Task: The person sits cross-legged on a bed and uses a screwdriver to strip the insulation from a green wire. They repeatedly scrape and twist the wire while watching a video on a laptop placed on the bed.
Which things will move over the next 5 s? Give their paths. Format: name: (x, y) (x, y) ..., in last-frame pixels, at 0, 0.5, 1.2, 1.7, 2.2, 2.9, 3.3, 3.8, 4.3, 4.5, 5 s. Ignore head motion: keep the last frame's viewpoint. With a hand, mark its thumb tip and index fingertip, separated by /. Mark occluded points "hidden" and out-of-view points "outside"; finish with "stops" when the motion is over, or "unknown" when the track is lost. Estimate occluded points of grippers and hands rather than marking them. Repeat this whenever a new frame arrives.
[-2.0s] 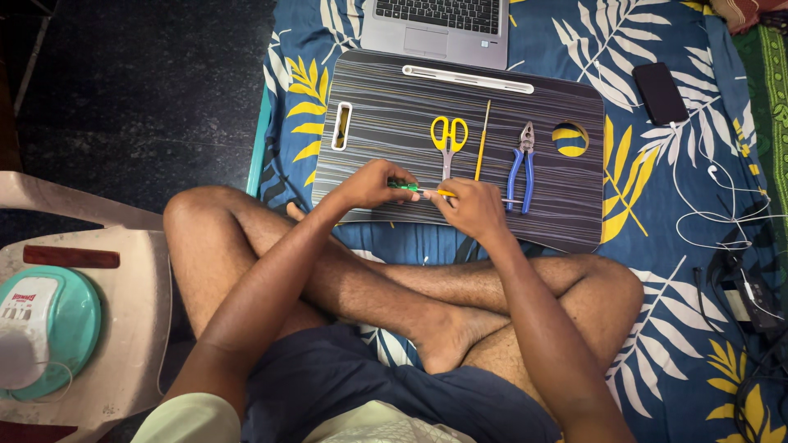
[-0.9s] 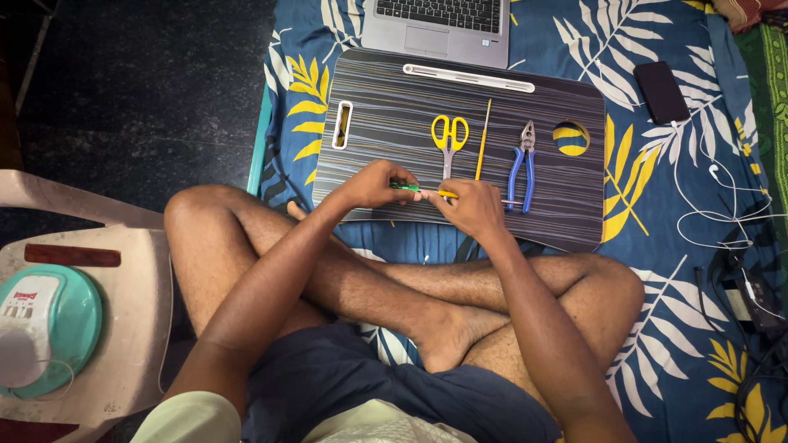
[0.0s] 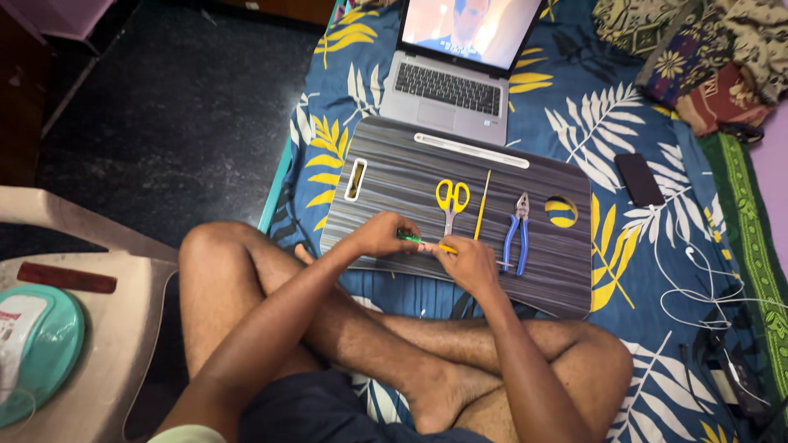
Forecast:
left hand: (419, 250)/(417, 241) (421, 243)/(412, 230) (426, 241)/(422, 227) stops

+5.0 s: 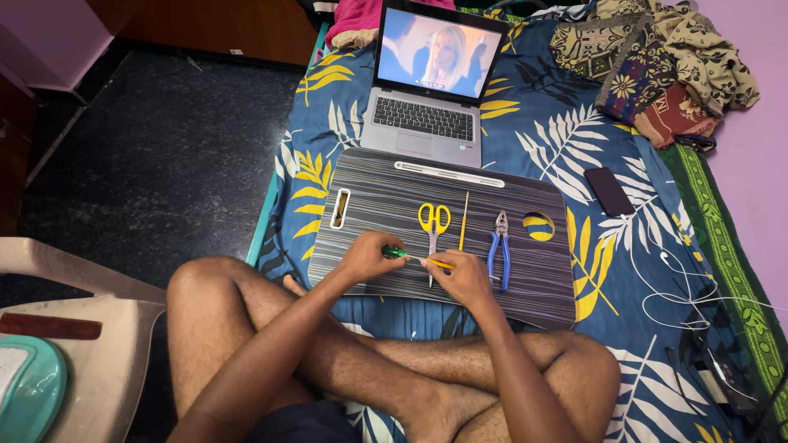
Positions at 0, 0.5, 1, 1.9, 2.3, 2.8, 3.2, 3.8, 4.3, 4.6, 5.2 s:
left hand: (405, 261)/(401, 249) (407, 261)/(404, 250) (410, 267)/(409, 255) (407, 274)/(409, 262) (407, 276)/(409, 264) (405, 280)/(413, 267) (404, 271)/(411, 258) (404, 268)/(410, 256) stops
right hand: (422, 264)/(429, 258) (421, 266)/(429, 262) (419, 268)/(424, 263) (416, 273)/(417, 270) (415, 275)/(414, 272) (415, 276)/(412, 272) (414, 270)/(414, 264) stops

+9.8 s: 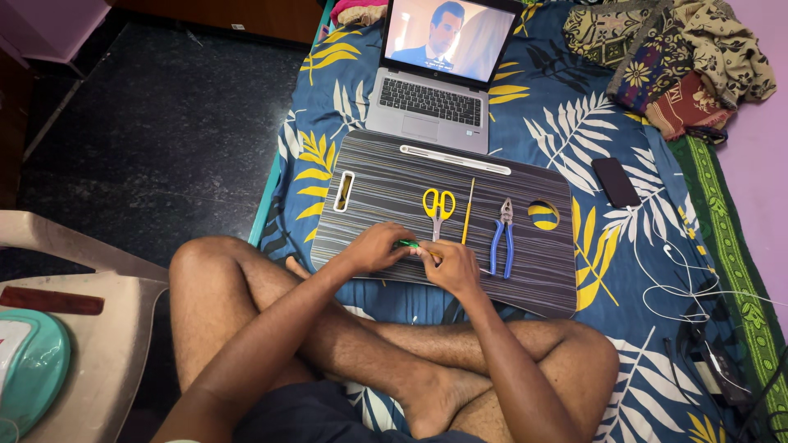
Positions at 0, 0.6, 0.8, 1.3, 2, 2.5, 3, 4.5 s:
left hand: (413, 253)/(413, 240) (414, 251)/(413, 238) (416, 251)/(414, 239) (414, 250)/(412, 238) (405, 236)/(396, 228) (406, 239)/(397, 231) (404, 240)/(395, 232) (409, 255)/(409, 243)
right hand: (419, 251)/(419, 244) (421, 251)/(420, 243) (422, 250)/(422, 242) (420, 253)/(426, 246) (433, 245)/(437, 241) (428, 248)/(432, 244) (429, 248)/(433, 243) (426, 257)/(426, 254)

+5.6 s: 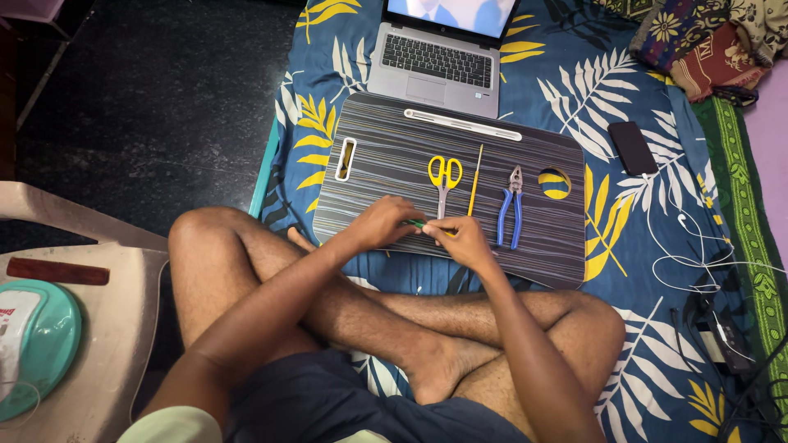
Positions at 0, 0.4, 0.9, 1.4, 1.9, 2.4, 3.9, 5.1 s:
green-handled screwdriver with yellow shaft: (431, 228) (433, 227) (427, 225) (428, 222) (424, 211) stops
left hand: (416, 232)/(423, 219) (419, 232)/(427, 218) (417, 231)/(421, 216) (416, 225)/(415, 213) (412, 212)/(401, 203) stops
right hand: (425, 231)/(425, 225) (429, 230)/(427, 224) (427, 227)/(428, 226) (429, 228)/(435, 226) (444, 221)/(450, 220) (432, 221)/(445, 221) stops

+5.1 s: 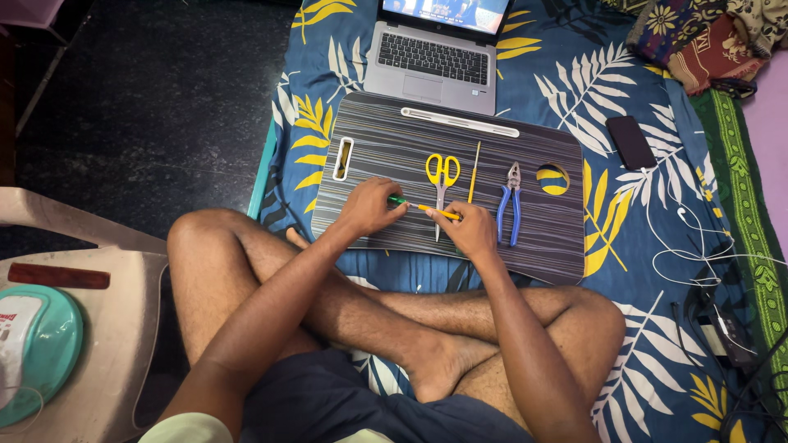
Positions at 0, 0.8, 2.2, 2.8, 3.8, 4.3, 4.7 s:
left hand: (405, 206)/(397, 197) (405, 207)/(396, 197) (406, 206)/(396, 198) (413, 213)/(404, 203) (413, 212)/(408, 202) stops
right hand: (427, 215)/(444, 220) (427, 216)/(444, 221) (428, 215)/(444, 218) (420, 216)/(434, 217) (424, 212)/(434, 218) (423, 213)/(432, 215) (422, 216)/(427, 217)

